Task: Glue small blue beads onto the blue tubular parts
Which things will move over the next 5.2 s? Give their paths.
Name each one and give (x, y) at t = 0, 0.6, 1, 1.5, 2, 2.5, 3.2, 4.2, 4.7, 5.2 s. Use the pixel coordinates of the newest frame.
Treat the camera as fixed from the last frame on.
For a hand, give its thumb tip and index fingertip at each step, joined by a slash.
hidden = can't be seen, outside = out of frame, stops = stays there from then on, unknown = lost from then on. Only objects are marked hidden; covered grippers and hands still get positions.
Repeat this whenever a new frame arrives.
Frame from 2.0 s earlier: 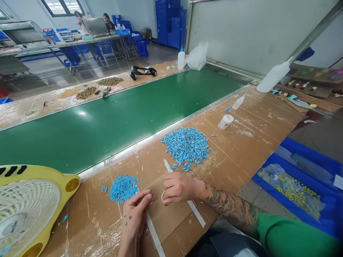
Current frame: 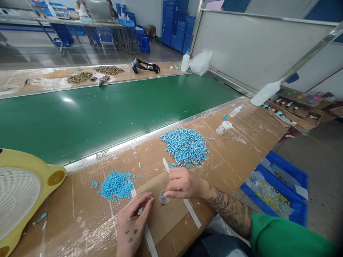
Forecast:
blue tubular part: hidden hidden hidden hidden (152, 194) (149, 197) (146, 196) (138, 201) (132, 218) (111, 253)
small blue bead: (152, 197) (150, 196) (150, 197) (150, 195) (149, 196) (148, 197) (145, 195) (138, 198) hidden hidden
left hand: (152, 200)/(152, 198) (150, 200)/(150, 195) (150, 200)/(150, 196) (150, 199)/(150, 196) (149, 201)/(149, 195) (149, 202)/(149, 196) (144, 201)/(136, 192) (135, 206)/(123, 202) (131, 215)/(136, 208) (119, 242)/(121, 226)
right hand: (164, 198)/(169, 193) (167, 167)/(170, 167) (173, 167)/(175, 168) (172, 169)/(172, 170) (155, 194)/(157, 190) (153, 197)/(154, 195) (150, 197)/(151, 199) (142, 200)/(143, 200) (141, 209)/(146, 200) unknown

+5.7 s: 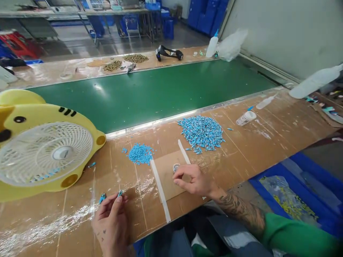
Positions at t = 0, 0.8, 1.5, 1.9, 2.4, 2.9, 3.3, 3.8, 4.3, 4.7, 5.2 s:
thin wooden glue stick: hidden (182, 164) (182, 164) (181, 164) (178, 165) (173, 157) (170, 160) (171, 159) (178, 165) (176, 167) (171, 159)
blue tubular part: (120, 193) (170, 173) stops
small blue bead: hidden hidden hidden hidden (151, 165) (162, 166) stops
left hand: (121, 194)/(115, 194) (165, 174)/(165, 170) (147, 164)/(146, 168) (145, 163)/(145, 169) (151, 164)/(148, 166) (162, 165)/(161, 168) stops
right hand: (176, 179)/(175, 180) (184, 163)/(182, 159) (182, 166)/(181, 162) (183, 165)/(182, 165) (179, 167)/(181, 168) (179, 157)/(179, 159) (173, 160)/(174, 161) (175, 159)/(175, 161) (178, 166)/(183, 166) (176, 167)/(181, 167) (174, 157)/(178, 160)

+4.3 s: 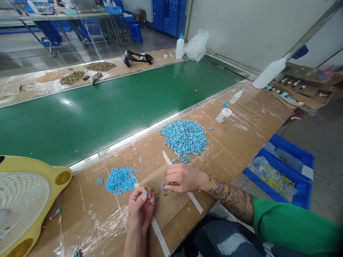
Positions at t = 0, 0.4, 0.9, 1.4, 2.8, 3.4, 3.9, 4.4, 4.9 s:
thin wooden glue stick: (166, 187) (164, 189) (151, 192) (150, 194) hidden hidden hidden hidden hidden
blue tubular part: (158, 198) (158, 198) (158, 198) (158, 198) (158, 198) (148, 208) (134, 220) (129, 208) (134, 207)
small blue bead: (146, 193) (145, 195) (147, 195) (148, 196) (108, 206) hidden hidden (127, 206) (130, 208)
left hand: (146, 195)/(146, 195) (146, 196)/(146, 198) (147, 197)/(147, 198) (148, 197)/(149, 197) (110, 209)/(111, 207) (103, 216)/(115, 198) (116, 209)/(120, 209) (126, 208)/(128, 207) (129, 210)/(130, 210)
right hand: (164, 188)/(171, 186) (163, 190)/(170, 188) (154, 191)/(160, 189) (151, 194)/(159, 191) (150, 189)/(155, 188) unknown

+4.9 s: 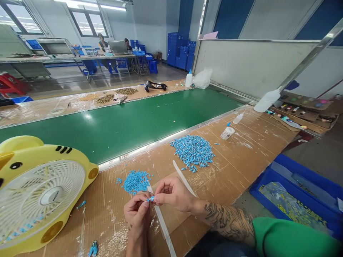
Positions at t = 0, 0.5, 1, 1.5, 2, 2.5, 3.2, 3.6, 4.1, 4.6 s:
blue tubular part: (152, 198) (158, 199) (159, 200) (159, 201) (156, 201) (156, 200) (156, 199) (156, 198) (156, 197) (158, 195)
small blue bead: (148, 201) (156, 200) (158, 201) (157, 203) (154, 202) (155, 201) (155, 200) (155, 199) hidden hidden
left hand: (148, 201)/(148, 202) (153, 203)/(154, 202) (155, 203)/(156, 202) (153, 204)/(154, 203) (150, 204)/(150, 202) (152, 204)/(154, 201) (153, 203)/(154, 199) (154, 203)/(154, 200) (159, 206)/(156, 192) (148, 199)/(147, 193)
right hand: (152, 204)/(156, 197) (159, 201)/(161, 198) (160, 202)/(163, 199) (160, 203)/(162, 199) (157, 203)/(160, 199) (157, 203)/(160, 199) (157, 200)/(161, 197) (158, 199)/(161, 198) (158, 197)/(160, 197) (161, 195)/(162, 193)

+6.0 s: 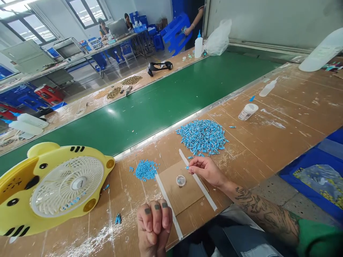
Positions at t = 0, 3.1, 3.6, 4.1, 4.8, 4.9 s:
blue tubular part: (187, 168) hidden hidden outside outside outside
right hand: (188, 168)/(189, 168) outside outside outside outside outside

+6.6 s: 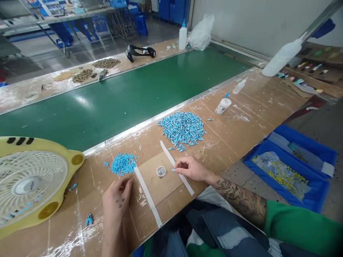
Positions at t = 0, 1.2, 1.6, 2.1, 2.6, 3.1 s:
thin wooden glue stick: hidden (159, 168) (161, 171) (152, 173) (152, 180) (156, 190)
small blue bead: hidden hidden (150, 175) (151, 177) (153, 183) (156, 192)
left hand: (131, 181)/(131, 180) (147, 176)/(146, 172) (148, 177)/(148, 174) (149, 177)/(149, 176) (153, 184)/(153, 183) (157, 191)/(156, 194)
right hand: (175, 171)/(176, 171) (157, 167)/(156, 166) (161, 174)/(163, 172) (152, 172)/(154, 170) (152, 180)/(155, 181) (157, 190)/(158, 189)

